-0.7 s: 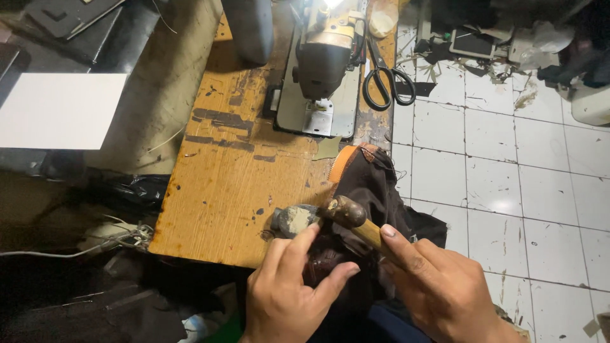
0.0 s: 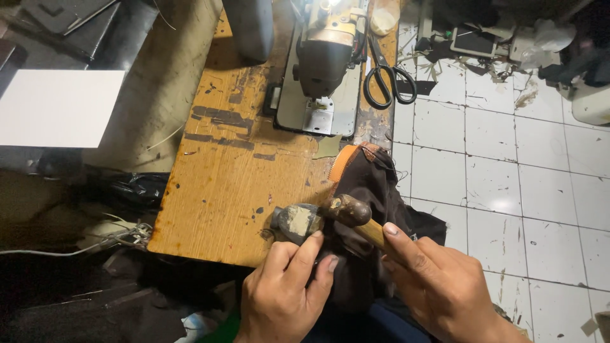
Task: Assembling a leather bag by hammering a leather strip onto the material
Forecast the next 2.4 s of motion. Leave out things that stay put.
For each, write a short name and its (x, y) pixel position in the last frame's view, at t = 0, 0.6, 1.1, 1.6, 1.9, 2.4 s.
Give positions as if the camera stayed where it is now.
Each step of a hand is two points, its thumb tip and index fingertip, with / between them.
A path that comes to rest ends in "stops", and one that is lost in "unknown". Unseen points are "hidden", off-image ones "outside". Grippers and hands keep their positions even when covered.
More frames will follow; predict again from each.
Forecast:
wooden-handled hammer: (362, 221) (363, 233) (358, 233) (355, 237) (356, 237) (371, 223)
left hand: (330, 258)/(319, 235) (331, 258)/(319, 235) (332, 262)/(316, 239) (333, 261)/(316, 240) (332, 260)/(316, 238) (341, 248)/(321, 229)
right hand: (389, 264)/(391, 228) (390, 269)/(394, 237) (384, 272)/(387, 238) (385, 274)/(384, 240) (387, 270)/(389, 242) (394, 266)/(401, 233)

